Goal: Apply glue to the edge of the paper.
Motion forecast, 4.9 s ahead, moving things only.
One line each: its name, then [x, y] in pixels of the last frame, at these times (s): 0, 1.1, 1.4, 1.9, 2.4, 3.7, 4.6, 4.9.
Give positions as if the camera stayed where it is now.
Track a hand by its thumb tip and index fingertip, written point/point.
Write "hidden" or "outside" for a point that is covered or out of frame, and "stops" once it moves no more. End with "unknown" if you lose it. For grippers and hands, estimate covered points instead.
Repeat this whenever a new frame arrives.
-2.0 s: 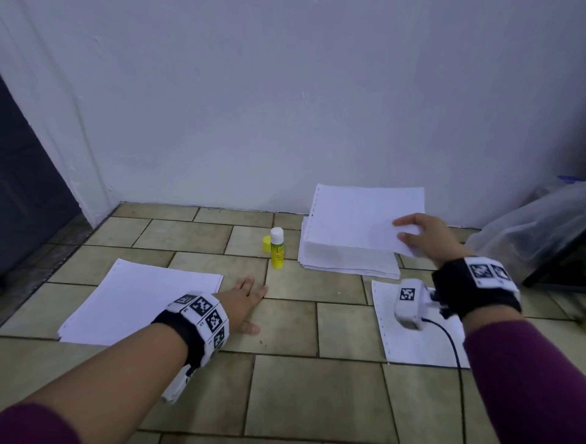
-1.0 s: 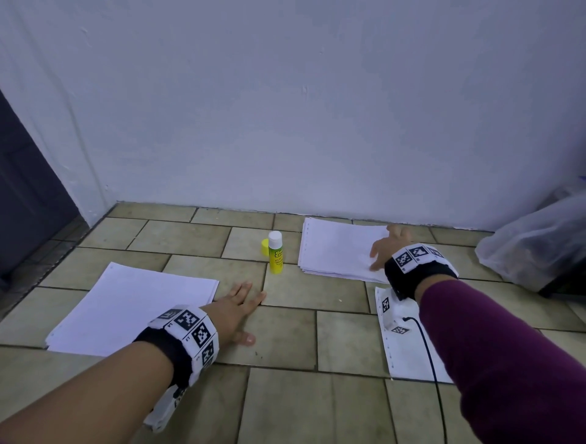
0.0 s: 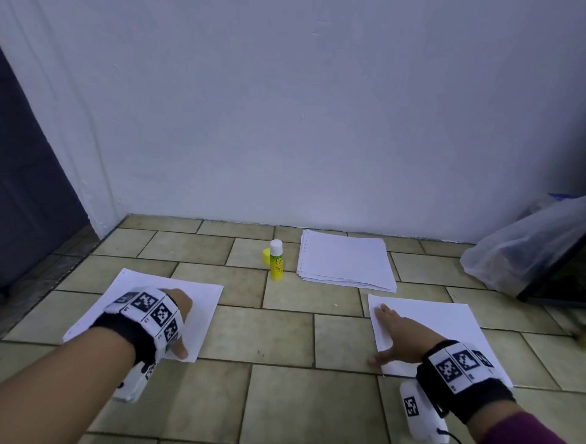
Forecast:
yellow glue stick: [277, 260] [277, 260] [277, 260] [277, 260] [312, 260] [355, 296] [298, 268] [322, 289]
white perforated paper sheet: [146, 313] [288, 339] [284, 338] [285, 340] [287, 335] [291, 345] [298, 338] [300, 338]
left hand: [190, 351]/[180, 309] [315, 357]/[303, 330] [288, 354]/[307, 320] [275, 366]/[299, 323] [278, 362]/[304, 317] [274, 338]/[298, 310] [291, 342]/[287, 302] [287, 335]/[286, 303]
right hand: [364, 356]/[376, 298] [384, 334]/[375, 312] [384, 319]/[382, 322] [276, 273]/[286, 248] [311, 267]/[313, 260] [350, 310]/[349, 293] [297, 274]/[294, 262] [322, 293]/[314, 282]

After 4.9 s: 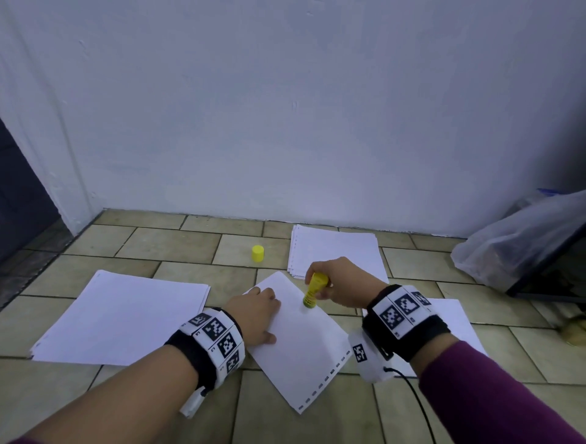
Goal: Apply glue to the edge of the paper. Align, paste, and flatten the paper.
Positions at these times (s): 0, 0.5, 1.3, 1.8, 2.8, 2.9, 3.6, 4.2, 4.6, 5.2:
yellow glue stick: [315, 289] [351, 303] [308, 277] [347, 302] [309, 284] [325, 294] [351, 249] [275, 255] stops
left hand: [278, 337]/[277, 303] [265, 335]/[282, 306] [276, 361]/[291, 315] [267, 332]/[295, 314] [279, 340]/[279, 302] [271, 332]/[278, 303] [277, 337]/[275, 304] [258, 335]/[259, 298] [260, 336]/[260, 295] [254, 336]/[260, 314]
right hand: [315, 294]/[306, 281] [347, 307]/[341, 295] [307, 282]/[305, 269] [345, 305]/[336, 292] [309, 287]/[304, 273] [325, 295]/[318, 282] [354, 248]/[351, 255] [274, 263]/[279, 252] [272, 275]/[285, 249] [374, 356]/[396, 312]

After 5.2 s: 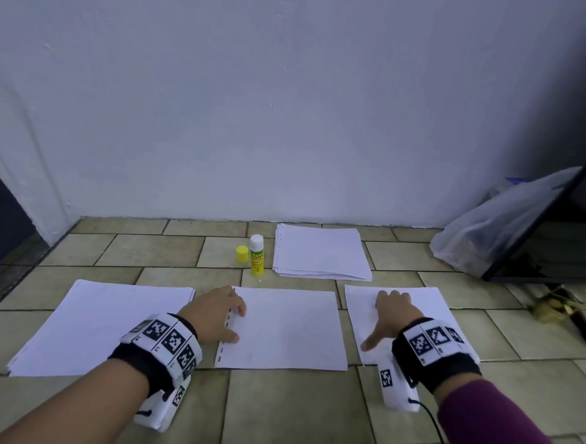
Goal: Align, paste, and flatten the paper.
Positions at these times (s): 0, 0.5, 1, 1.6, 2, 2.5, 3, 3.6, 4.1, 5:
white perforated paper sheet: [406, 323] [408, 318] [293, 328] [290, 328] [290, 328] [288, 329] [287, 331] [288, 334] [290, 331] [289, 342]
left hand: [241, 335]/[247, 314] [241, 334]/[250, 313] [247, 345]/[250, 303] [246, 345]/[249, 302] [244, 346]/[242, 308] [241, 355]/[240, 314] [239, 355]/[237, 309] [240, 366]/[237, 311] [240, 365]/[239, 298] [257, 329]/[229, 319]
right hand: [359, 347]/[380, 303] [387, 300]/[390, 294] [265, 321]/[272, 307] [254, 322]/[262, 305] [249, 328]/[258, 306] [245, 335]/[256, 314] [238, 355]/[258, 318] [251, 336]/[259, 314] [257, 331]/[258, 306] [307, 323]/[307, 292]

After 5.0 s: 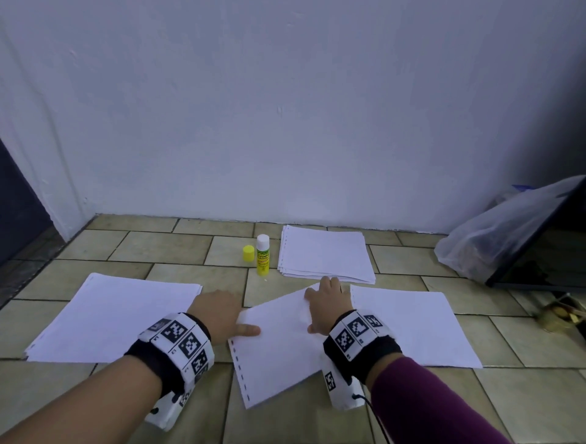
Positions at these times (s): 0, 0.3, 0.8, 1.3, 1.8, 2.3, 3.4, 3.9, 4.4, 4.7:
white perforated paper sheet: [291, 339] [293, 348] [294, 345] [291, 344] [284, 332] [280, 329] [278, 348] [286, 347] [282, 333] [283, 333]
left hand: [261, 326]/[234, 316] [264, 340]/[274, 311] [261, 342]/[256, 292] [257, 327]/[247, 302] [249, 337]/[251, 291] [246, 338]/[246, 296] [261, 342]/[257, 294] [251, 334]/[247, 313] [250, 346]/[239, 292] [250, 345]/[239, 293]
right hand: [310, 323]/[310, 293] [281, 328]/[282, 302] [268, 334]/[255, 296] [289, 325]/[293, 291] [248, 341]/[251, 303] [299, 321]/[310, 291] [275, 324]/[284, 291] [297, 341]/[289, 302] [311, 340]/[320, 285] [312, 343]/[332, 283]

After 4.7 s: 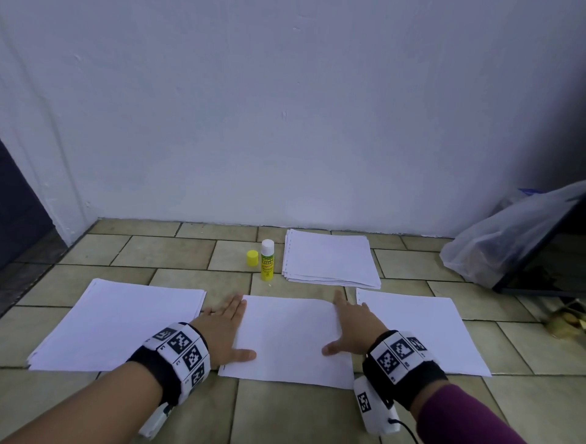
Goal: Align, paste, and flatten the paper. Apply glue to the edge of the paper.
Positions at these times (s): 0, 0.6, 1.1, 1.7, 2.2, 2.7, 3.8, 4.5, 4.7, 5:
white perforated paper sheet: [288, 340] [296, 331] [359, 247] [329, 256] stops
white perforated paper sheet: [119, 324] [119, 324] [119, 324] [119, 324] [119, 324] [119, 324] [170, 314] [260, 336] [262, 335] [266, 335]
left hand: [255, 352]/[243, 298] [258, 349]/[240, 299] [250, 347]/[241, 299] [250, 347]/[242, 298] [249, 347]/[243, 298] [250, 345]/[242, 296] [221, 336]/[235, 278] [262, 355]/[292, 322] stops
right hand: [318, 350]/[337, 289] [336, 343]/[325, 328] [400, 273]/[392, 253] [357, 264]/[354, 258] [363, 254]/[364, 261] [360, 352]/[366, 300] [350, 340]/[364, 299] [372, 308]/[365, 314] [348, 294]/[354, 299] [277, 270]/[282, 254]

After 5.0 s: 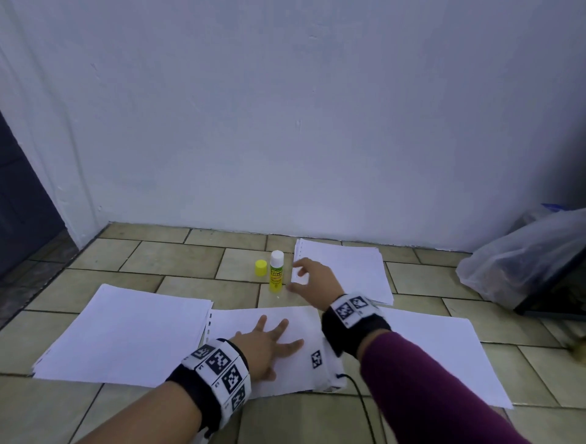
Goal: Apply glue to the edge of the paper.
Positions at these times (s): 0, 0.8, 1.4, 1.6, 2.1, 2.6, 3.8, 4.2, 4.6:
yellow glue stick: [277, 272] [337, 289] [324, 301] [334, 330] [357, 322] [324, 307] [362, 332] [340, 306] [308, 295]
white perforated paper sheet: [273, 351] [270, 350] [275, 350] [276, 349] [286, 376] [301, 367] [301, 364] [284, 373] [282, 368]
left hand: [272, 373]/[300, 341] [285, 384]/[308, 334] [285, 378]/[301, 331] [283, 379]/[298, 334] [284, 377]/[295, 332] [283, 375]/[276, 324] [273, 373]/[284, 328] [275, 391]/[298, 337] [276, 377]/[282, 329]
right hand: [286, 283]/[291, 265] [335, 303]/[340, 284] [325, 309]/[320, 292] [337, 338]/[327, 323] [362, 326]/[353, 312] [321, 310]/[322, 298] [359, 336]/[355, 321] [336, 306]/[338, 296] [307, 299]/[307, 286]

